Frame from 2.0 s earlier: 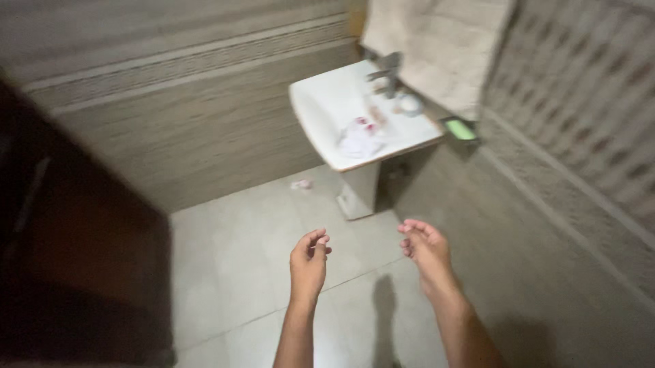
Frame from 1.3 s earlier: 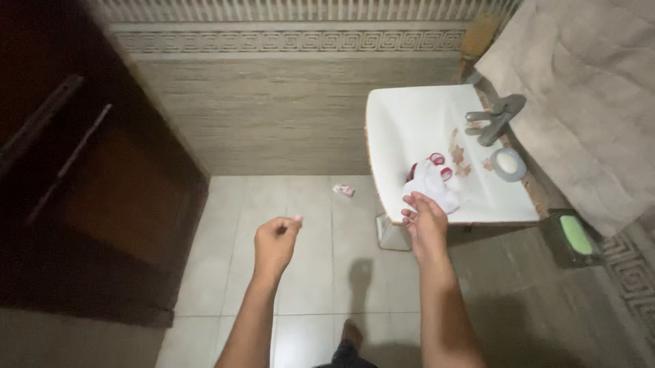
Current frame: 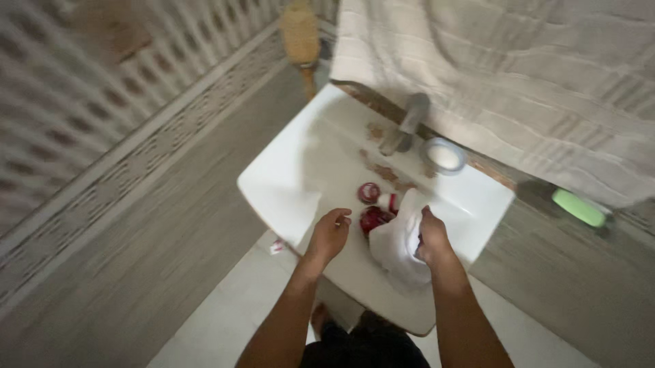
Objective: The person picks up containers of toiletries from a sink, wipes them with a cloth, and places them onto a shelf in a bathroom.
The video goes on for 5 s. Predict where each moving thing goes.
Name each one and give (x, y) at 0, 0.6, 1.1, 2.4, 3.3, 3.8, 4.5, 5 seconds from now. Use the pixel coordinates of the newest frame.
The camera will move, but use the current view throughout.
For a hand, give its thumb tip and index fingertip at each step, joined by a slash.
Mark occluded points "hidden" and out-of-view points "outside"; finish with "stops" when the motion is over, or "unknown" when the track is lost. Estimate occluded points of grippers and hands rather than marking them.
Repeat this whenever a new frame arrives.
white cloth: (399, 243) (416, 234) (416, 231) (378, 190) (395, 192) (389, 205) (390, 204) (428, 173)
small white jar with pink-red lid: (388, 202) (388, 204) (389, 208) hidden hidden hidden (431, 156) (440, 163)
left hand: (345, 219)/(348, 211) (386, 205)/(388, 191) (398, 201)/(395, 183) (402, 123)/(405, 148) (422, 178)/(408, 182) (428, 147)/(422, 162) (419, 114)/(430, 133) (437, 136)/(447, 139)
right hand: (427, 208)/(416, 216) (425, 216)/(428, 193) (443, 201)/(438, 206) (406, 132)/(413, 140) (406, 161)/(421, 148) (441, 146)/(435, 155) (414, 168)/(419, 174) (449, 153)/(464, 143)

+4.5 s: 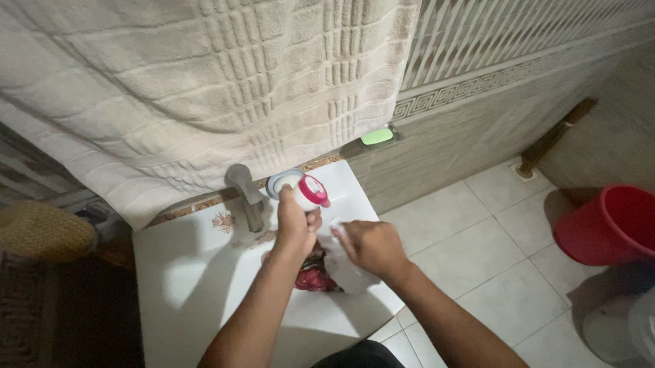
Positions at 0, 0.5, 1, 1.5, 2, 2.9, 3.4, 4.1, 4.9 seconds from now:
white cloth: (344, 264) (351, 219) (343, 243) (353, 232) (334, 201) (343, 261) (344, 262) (344, 262) (360, 229)
small white jar with pink-red lid: (310, 192) (323, 191) (328, 191) (335, 192) (339, 197) (346, 207) (351, 223) (348, 212) (343, 199)
left hand: (289, 185)/(313, 190) (324, 189)/(330, 181) (333, 195)/(329, 205) (351, 197)/(341, 179) (301, 179)/(344, 180) (349, 205)/(349, 200) (352, 193)/(350, 234) (332, 184)/(362, 212) (330, 179)/(359, 185)
right hand: (342, 229)/(346, 226) (371, 203)/(362, 182) (335, 214)/(352, 187) (348, 195)/(345, 190) (341, 212)/(342, 206) (365, 193)/(348, 213) (363, 231)/(363, 210) (354, 206)/(352, 202) (375, 209)/(383, 171)

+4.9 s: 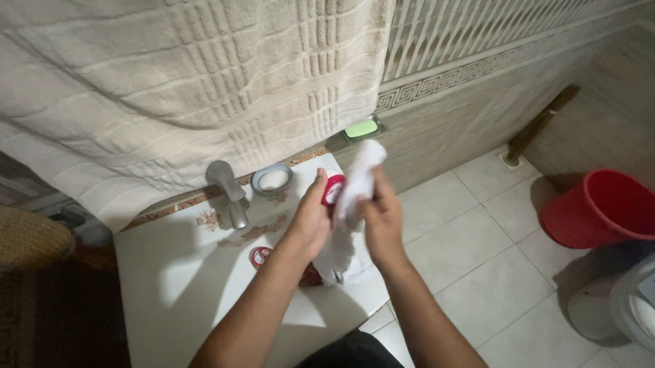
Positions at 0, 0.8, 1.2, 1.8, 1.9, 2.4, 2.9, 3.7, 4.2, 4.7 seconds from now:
white cloth: (350, 220) (340, 251) (334, 230) (326, 274) (324, 261) (324, 272) (331, 306) hidden hidden hidden
small white jar with pink-red lid: (334, 191) hidden hidden hidden hidden (321, 235) (364, 216) (608, 258) (642, 215) outside
left hand: (320, 172)/(349, 177) (317, 188)/(344, 187) (314, 203)/(324, 194) (312, 224)/(314, 224) (305, 226)/(311, 229) (308, 218)/(320, 244) (348, 199)/(365, 217) (613, 256)/(607, 240) outside/(642, 199) outside
right hand: (365, 200)/(373, 162) (329, 195)/(332, 186) (328, 200)/(338, 200) (322, 220)/(330, 245) (316, 225)/(327, 244) (324, 252)/(329, 246) (355, 274)/(363, 244) (623, 273)/(645, 254) (647, 225)/outside outside

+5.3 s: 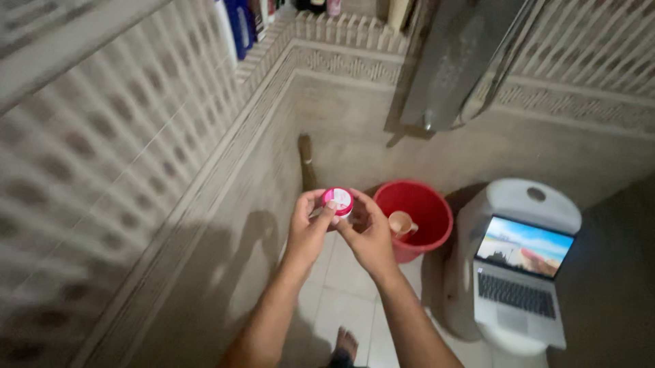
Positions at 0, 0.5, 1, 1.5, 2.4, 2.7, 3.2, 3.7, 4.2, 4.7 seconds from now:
small white jar with pink-red lid: (337, 202) (353, 127) (345, 65) (352, 26) (346, 7) (342, 6) (342, 6) hidden hidden hidden
left hand: (331, 203)/(327, 192) (350, 123)/(344, 116) (341, 58)/(337, 54) (343, 26)/(340, 17) (330, 15)/(331, 3) (328, 15)/(326, 2) (278, 53)/(278, 51) (193, 164)/(187, 158) outside outside
right hand: (333, 219)/(347, 189) (353, 134)/(359, 114) (343, 68)/(350, 52) (350, 29)/(358, 13) (343, 6)/outside (342, 12)/outside (342, 16)/(350, 7) (247, 111)/(240, 104) (167, 306)/(154, 312) outside

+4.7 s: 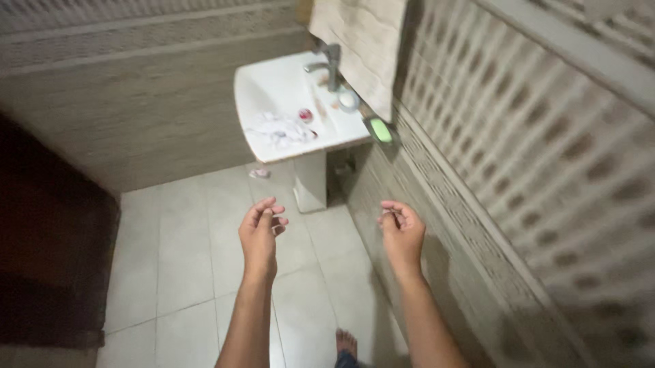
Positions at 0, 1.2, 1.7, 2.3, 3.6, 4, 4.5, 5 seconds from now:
white cloth: (281, 131) (281, 131) (298, 127) (308, 116) (298, 102) (300, 79) (279, 41) (289, 69)
small white jar with red lid: (305, 116) (305, 116) (305, 116) (305, 116) (311, 100) (310, 88) (309, 79) (309, 67)
left hand: (268, 210)/(275, 200) (236, 96)/(241, 94) (258, 76)/(264, 75) (295, 60)/(300, 61) (304, 76)/(314, 70) (305, 44)/(302, 57) (307, 15)/(306, 44) (303, 9)/(299, 28)
right hand: (388, 212)/(384, 204) (294, 110)/(303, 105) (306, 101)/(310, 100) (320, 83)/(330, 83) (303, 75)/(305, 74) (301, 45)/(307, 48) outside/(291, 2) (309, 33)/(313, 35)

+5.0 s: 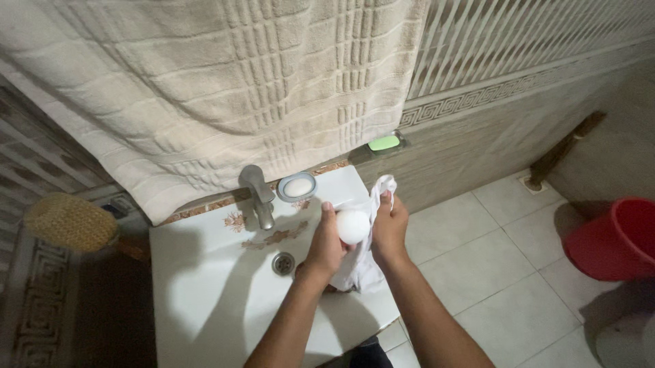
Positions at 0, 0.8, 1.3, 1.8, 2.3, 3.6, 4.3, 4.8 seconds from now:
white cloth: (363, 256) (361, 241) (365, 245) (358, 240) (357, 237) (366, 235) (344, 240) (357, 238)
small white jar with red lid: (352, 226) (355, 218) (356, 212) (345, 201) hidden (346, 203) hidden hidden
left hand: (326, 203)/(355, 215) (346, 208)/(369, 216) (354, 194)/(379, 198) (342, 182)/(363, 189) (342, 184)/(359, 186) (345, 193)/(346, 178) (332, 192)/(351, 190) (332, 187)/(369, 199)
right hand: (389, 193)/(372, 194) (350, 234)/(355, 204) (373, 205)/(365, 208) (342, 223)/(352, 179) (344, 213)/(344, 189) (421, 176)/(396, 169) (353, 222)/(343, 189) (370, 185)/(365, 189)

